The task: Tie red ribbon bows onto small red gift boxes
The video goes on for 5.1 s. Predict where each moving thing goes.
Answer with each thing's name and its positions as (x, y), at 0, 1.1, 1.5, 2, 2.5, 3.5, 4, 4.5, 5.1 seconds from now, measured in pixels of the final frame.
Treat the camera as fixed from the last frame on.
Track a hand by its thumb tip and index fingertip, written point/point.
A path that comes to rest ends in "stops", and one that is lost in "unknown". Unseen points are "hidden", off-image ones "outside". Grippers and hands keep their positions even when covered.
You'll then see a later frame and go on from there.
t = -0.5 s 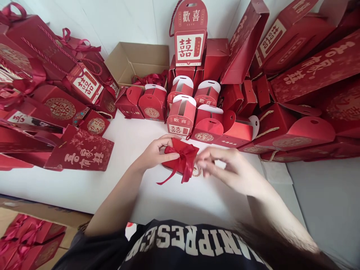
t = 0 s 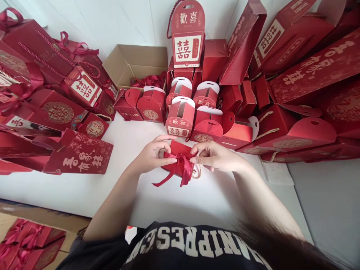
left hand: (177, 160)/(168, 158) (170, 145)/(164, 155) (166, 146)/(166, 142) (170, 159)/(168, 159) (166, 165)/(168, 169) (173, 166)/(170, 178) (171, 169)/(169, 177) (158, 163)/(158, 150) (178, 153)/(173, 155)
right hand: (191, 161)/(193, 162) (192, 152)/(196, 162) (190, 157)/(196, 168) (194, 150)/(199, 160) (192, 147)/(199, 156) (192, 153)/(202, 161) (191, 148)/(200, 158) (194, 145)/(197, 147) (192, 160)/(188, 157)

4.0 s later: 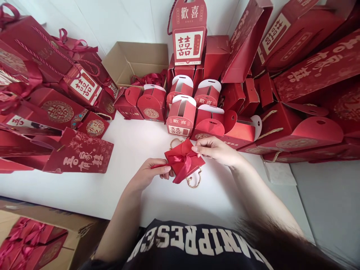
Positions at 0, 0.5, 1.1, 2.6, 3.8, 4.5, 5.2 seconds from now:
small red gift box with ribbon bow: (184, 160) (186, 160) (183, 160) (177, 159) (178, 158) stops
left hand: (171, 168)/(169, 177) (158, 163)/(158, 150) (178, 152)/(174, 155) (177, 144)/(162, 154) (178, 152)/(161, 154) (178, 154)/(162, 156) (178, 155)/(162, 158)
right hand: (192, 147)/(201, 157) (195, 144)/(198, 147) (192, 159)/(189, 157) (173, 175)/(179, 165) (196, 176)/(191, 179) (190, 153)/(189, 156) (192, 156)/(199, 168)

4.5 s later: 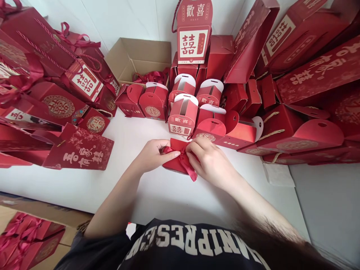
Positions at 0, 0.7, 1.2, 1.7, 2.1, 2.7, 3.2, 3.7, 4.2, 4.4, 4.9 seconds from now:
small red gift box with ribbon bow: (179, 156) (181, 156) (182, 154) (183, 154) (185, 154) (184, 154) (188, 155) (183, 156) (182, 159) stops
left hand: (179, 153)/(163, 155) (178, 154)/(163, 156) (178, 152)/(162, 154) (176, 146)/(164, 155) (177, 146)/(166, 158) (181, 147)/(165, 159) (182, 147)/(170, 160) (177, 146)/(165, 159) (179, 160)/(166, 159) (180, 161)/(168, 159) (180, 154)/(160, 158)
right hand: (191, 152)/(190, 155) (193, 155)/(200, 167) (192, 173)/(201, 189) (202, 176)/(210, 187) (196, 159)/(200, 156) (191, 149)/(192, 153) (192, 150)/(205, 162) (206, 160)/(216, 167) (193, 143)/(194, 150) (190, 150)/(193, 159) (190, 151)/(198, 159)

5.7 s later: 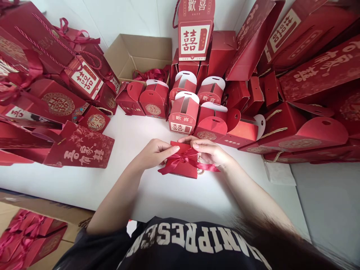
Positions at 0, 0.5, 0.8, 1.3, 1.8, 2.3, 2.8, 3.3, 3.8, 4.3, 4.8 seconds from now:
left hand: (179, 150)/(164, 161) (177, 147)/(160, 157) (175, 144)/(161, 158) (175, 149)/(160, 158) (174, 144)/(161, 156) (175, 144)/(165, 158) (178, 149)/(163, 157) (179, 150)/(161, 156) (179, 149)/(161, 155) (177, 145)/(164, 156) (177, 144)/(165, 157)
right hand: (192, 146)/(189, 152) (194, 146)/(200, 157) (194, 144)/(191, 147) (190, 159)/(199, 170) (194, 162)/(204, 175) (205, 156)/(197, 154) (199, 158)/(209, 158) (189, 154)/(193, 160) (194, 160)/(206, 167) (202, 164)/(204, 166) (210, 156)/(204, 156)

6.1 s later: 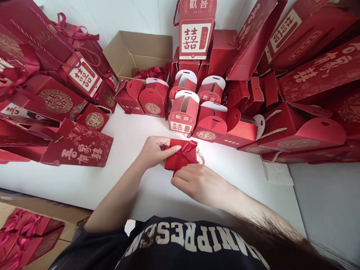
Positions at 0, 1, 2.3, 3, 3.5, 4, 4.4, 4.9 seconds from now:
small red gift box with ribbon bow: (181, 154) (180, 162) (180, 161) (179, 162) (178, 155) stops
left hand: (180, 148)/(161, 153) (177, 173)/(166, 164) (173, 155)/(159, 161) (183, 163)/(171, 161) (175, 162)/(168, 151) (172, 161)/(162, 152) (171, 147)/(158, 151) (170, 143)/(156, 151)
right hand: (180, 184)/(182, 191) (192, 157)/(197, 167) (192, 153)/(195, 165) (180, 145)/(193, 153) (191, 147)/(193, 153) (191, 148)/(194, 153) (192, 143)/(190, 144) (185, 148)/(188, 154)

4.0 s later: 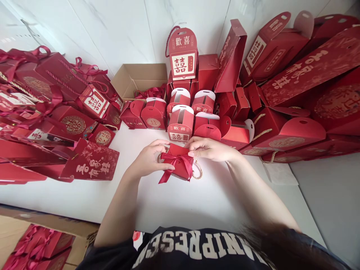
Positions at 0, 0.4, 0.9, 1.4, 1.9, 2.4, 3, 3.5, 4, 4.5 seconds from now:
small red gift box with ribbon bow: (178, 162) (178, 162) (178, 161) (180, 161) (182, 161) (181, 161) (179, 162) (181, 162) (186, 168) (185, 170)
left hand: (174, 169)/(164, 161) (172, 155)/(161, 161) (171, 152)/(159, 160) (172, 153)/(158, 161) (174, 153)/(163, 162) (177, 161)/(166, 158) (163, 173)/(157, 179) (189, 181)/(203, 178) (177, 196)/(174, 197) (172, 181)/(171, 189)
right hand: (189, 155)/(193, 160) (190, 150)/(188, 151) (185, 155)/(188, 161) (186, 159)/(194, 170) (200, 164)/(206, 173) (209, 151)/(205, 154) (190, 160)/(191, 162) (186, 152)/(192, 159) (188, 157)/(197, 161) (191, 159)/(196, 165)

